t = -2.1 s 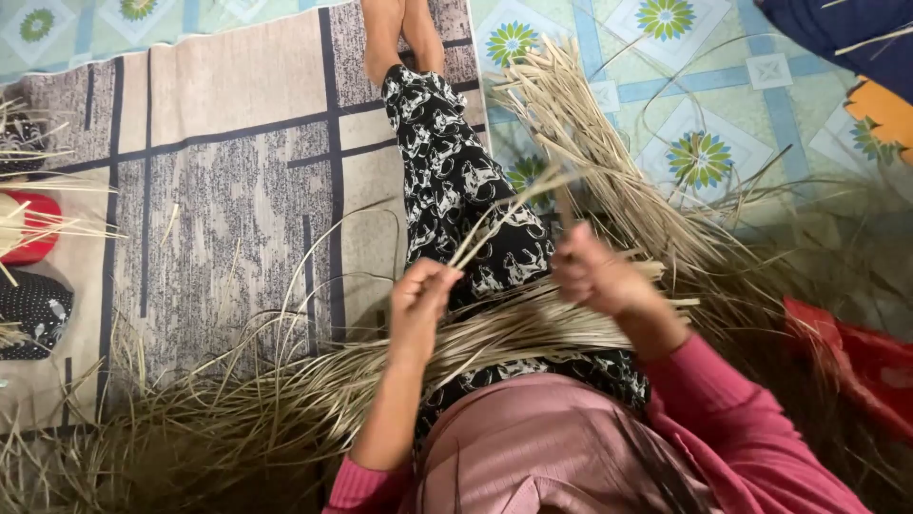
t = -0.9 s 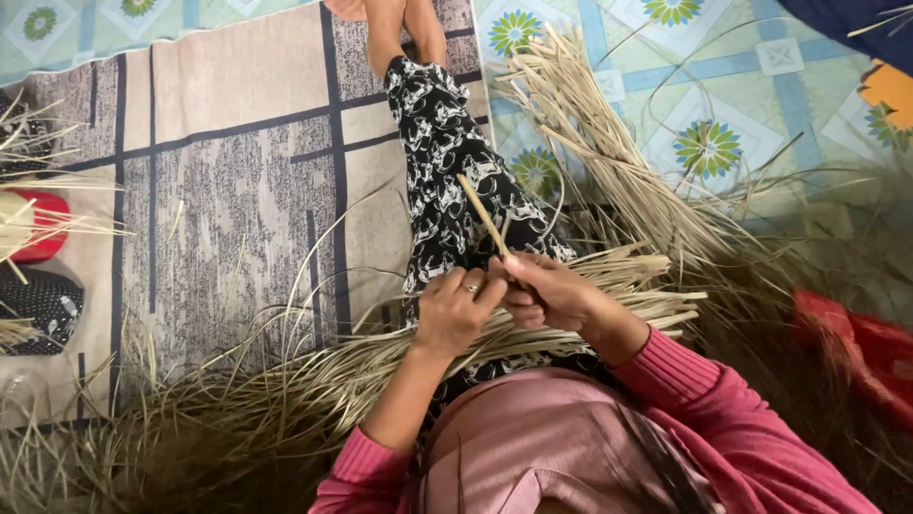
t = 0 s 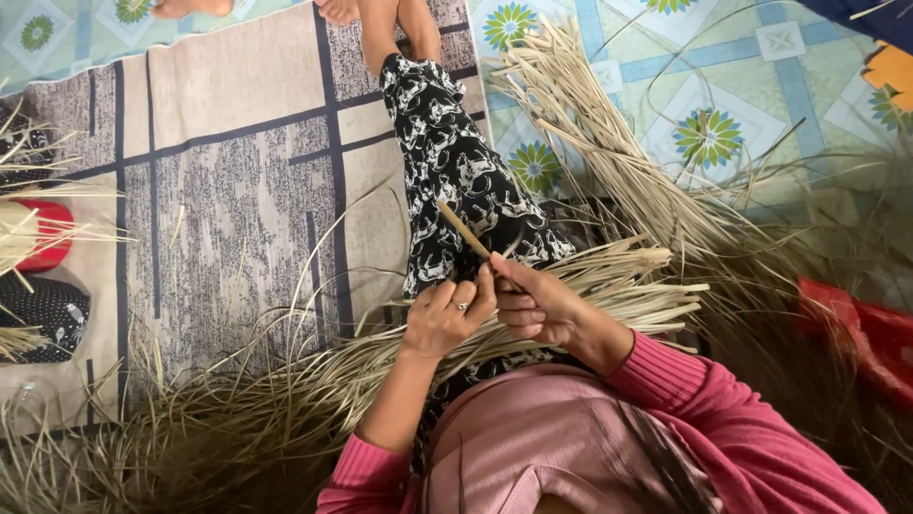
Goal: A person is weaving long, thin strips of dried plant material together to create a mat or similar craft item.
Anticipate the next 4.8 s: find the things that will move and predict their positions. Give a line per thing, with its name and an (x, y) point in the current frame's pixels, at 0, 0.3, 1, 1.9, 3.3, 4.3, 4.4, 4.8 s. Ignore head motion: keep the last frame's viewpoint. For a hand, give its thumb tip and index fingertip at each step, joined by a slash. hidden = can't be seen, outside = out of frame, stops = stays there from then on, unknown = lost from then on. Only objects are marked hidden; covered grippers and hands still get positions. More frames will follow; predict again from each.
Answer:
flat bamboo scraper: (468, 236) (517, 202) (432, 243) (465, 235) (460, 250) (456, 243) (454, 244) (497, 204)
long dried leaf strip: (494, 283) (494, 268) (490, 252) (476, 286) (501, 260) (501, 252) (502, 253) (489, 263)
left hand: (484, 277)/(483, 272) (442, 297)/(444, 292) (457, 302)/(459, 284) (453, 308)/(454, 324) (481, 291)/(466, 268) (465, 275)/(465, 280) (466, 275)/(465, 278) (441, 285)/(442, 279)
right hand: (501, 253)/(515, 284) (552, 216)/(564, 250) (460, 286)/(467, 310) (500, 246)/(521, 280) (485, 295)/(481, 298) (483, 268)/(497, 299) (488, 269)/(500, 300) (534, 225)/(544, 261)

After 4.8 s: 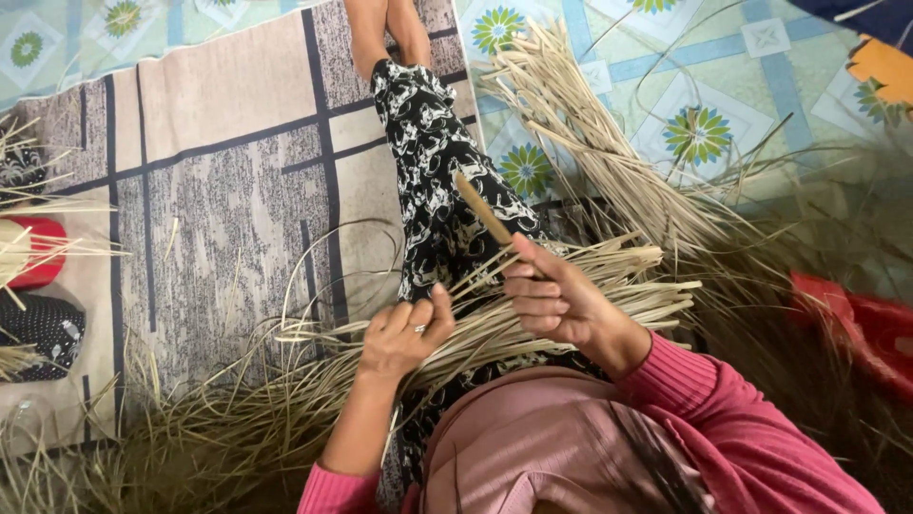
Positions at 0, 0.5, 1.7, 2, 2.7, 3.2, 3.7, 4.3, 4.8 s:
flat bamboo scraper: (486, 214) (793, 84) (468, 194) (454, 205) (425, 226) (594, 91) (425, 264) (483, 167) (468, 182)
long dried leaf strip: (481, 273) (248, 298) (454, 269) (245, 271) (485, 257) (449, 214) (318, 155) (458, 257) (214, 266)
left hand: (434, 296)/(435, 290) (218, 328)/(234, 332) (408, 297)/(414, 308) (238, 313)/(245, 304) (439, 278)/(441, 267) (309, 271)/(324, 302) (345, 214)/(343, 201) (419, 270)/(423, 253) (78, 419)/(56, 387)
right hand: (524, 234)/(535, 269) (776, 125)/(764, 173) (509, 225)/(508, 245) (728, 127)/(734, 139) (460, 250)/(464, 285) (639, 115)/(640, 161) (420, 302)/(394, 251) (507, 201)/(515, 220) (482, 219)/(449, 205)

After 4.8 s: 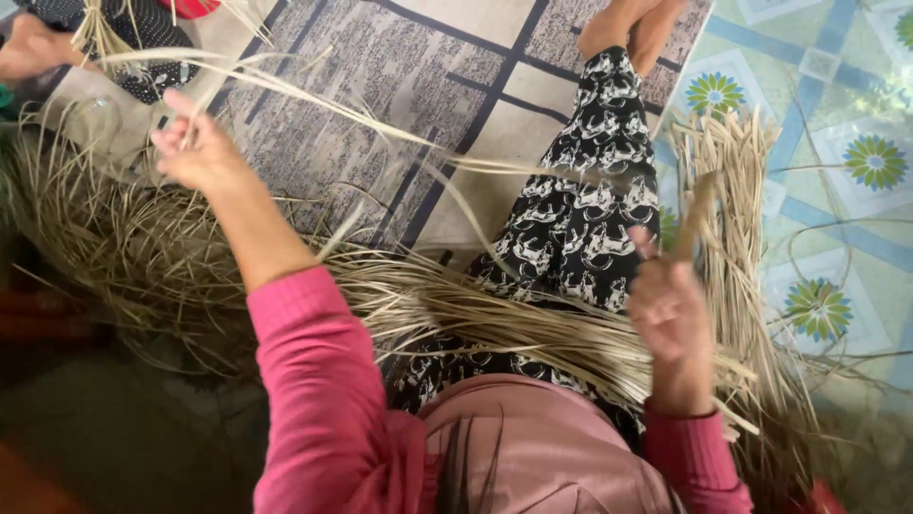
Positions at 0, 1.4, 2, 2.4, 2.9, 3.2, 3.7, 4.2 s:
flat bamboo scraper: (692, 221) (738, 262) (767, 292) (808, 300) outside (793, 327) (794, 348) (807, 343)
long dried leaf strip: (357, 121) (504, 264) (674, 227) (660, 284) (598, 264) (639, 300) (635, 304) (479, 304)
left hand: (168, 163)/(173, 123) (311, 260)/(299, 301) (646, 254)/(650, 274) (595, 285)/(586, 308) (400, 249)/(390, 211) (615, 298)/(626, 272) (571, 281)/(585, 290) unknown
right hand: (677, 260)/(653, 228) (668, 265)/(658, 259) (684, 303)/(657, 280) (721, 273)/(719, 268) (831, 330)/(821, 324) (677, 327)/(674, 314) (746, 337)/(715, 336) (733, 352)/(727, 352)

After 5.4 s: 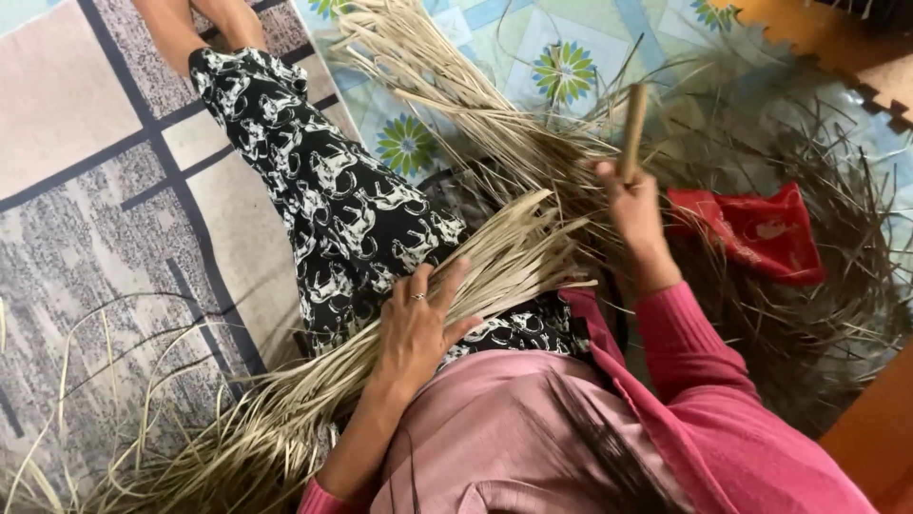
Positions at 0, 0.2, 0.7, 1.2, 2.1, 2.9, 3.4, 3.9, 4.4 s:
flat bamboo scraper: (632, 136) (556, 187) (523, 215) (511, 220) (502, 58) (419, 158) (427, 202) outside (368, 220)
long dried leaf strip: hidden hidden hidden (521, 246) (475, 111) (355, 186) (306, 226) (93, 241) (227, 217)
left hand: (479, 314)/(458, 255) (467, 301)/(465, 261) (471, 306)/(465, 260) (464, 311)/(458, 258) (459, 326)/(463, 285) (372, 234)/(360, 199) (311, 233)/(309, 223) (45, 357)/(42, 334) (233, 285)/(235, 271)
right hand: (591, 169)/(586, 172) (559, 225)/(551, 218) (533, 254)/(533, 250) (516, 262)/(516, 257) (509, 104)/(499, 111) (428, 195)/(423, 184) (444, 228)/(454, 213) (596, 1)/outside (394, 236)/(372, 251)

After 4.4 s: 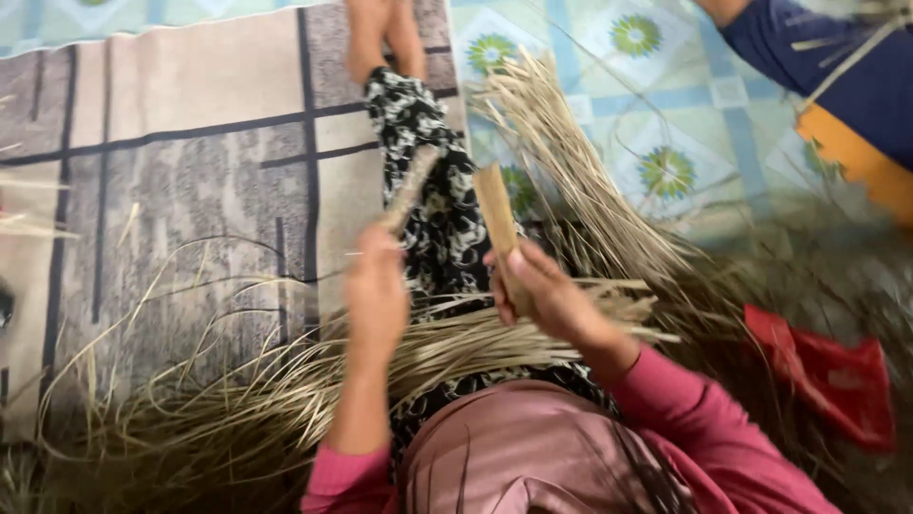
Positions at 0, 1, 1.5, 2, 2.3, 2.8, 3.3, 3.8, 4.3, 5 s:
flat bamboo scraper: (501, 228) (515, 207) (484, 226) (519, 227) (572, 201) (503, 215) (523, 210) (532, 201) (541, 203) (510, 193)
long dried leaf strip: (409, 193) (512, 254) (535, 249) (524, 275) (537, 270) (552, 250) (527, 263) (546, 242) (521, 258) (525, 241)
left hand: (392, 241)/(396, 233) (475, 279)/(484, 281) (490, 279)/(495, 287) (509, 284)/(507, 298) (475, 281)/(481, 290) (495, 259)/(503, 251) (496, 266)/(501, 262) (500, 262)/(504, 251) (458, 262)/(460, 259) (467, 282)/(468, 294)
right hand: (517, 245)/(492, 254) (523, 238)/(521, 276) (497, 262)/(500, 303) (552, 245)/(552, 298) (627, 222)/(617, 258) (518, 255)/(523, 285) (562, 232)/(561, 279) (559, 239)/(547, 258) (591, 225)/(599, 247) (521, 229)/(525, 273)

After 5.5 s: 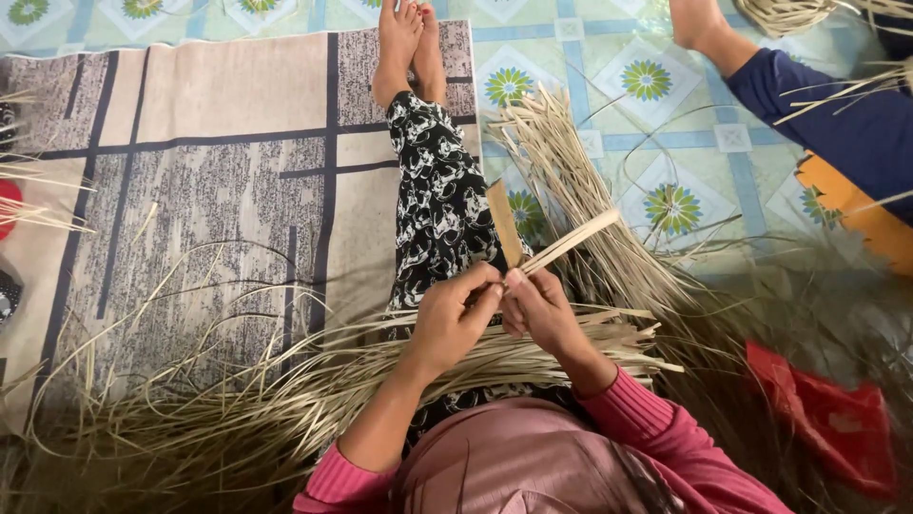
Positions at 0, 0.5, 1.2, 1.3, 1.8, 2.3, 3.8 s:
flat bamboo scraper: (505, 227) (490, 236) (552, 211) (513, 223) (586, 218) (492, 231) (549, 205)
long dried leaf strip: (564, 244) (543, 257) (558, 255) (578, 249) (542, 280) (557, 250) (515, 229)
left hand: (497, 289)/(507, 291) (499, 286)/(504, 293) (496, 279)/(500, 293) (510, 279)/(513, 292) (484, 295)/(486, 304) (496, 275)/(497, 277) (465, 275)/(468, 285)
right hand: (515, 269)/(513, 299) (514, 269)/(521, 318) (564, 251)/(561, 278) (525, 272)/(531, 294) (607, 246)/(608, 295) (513, 259)/(505, 296) (554, 253)/(556, 264)

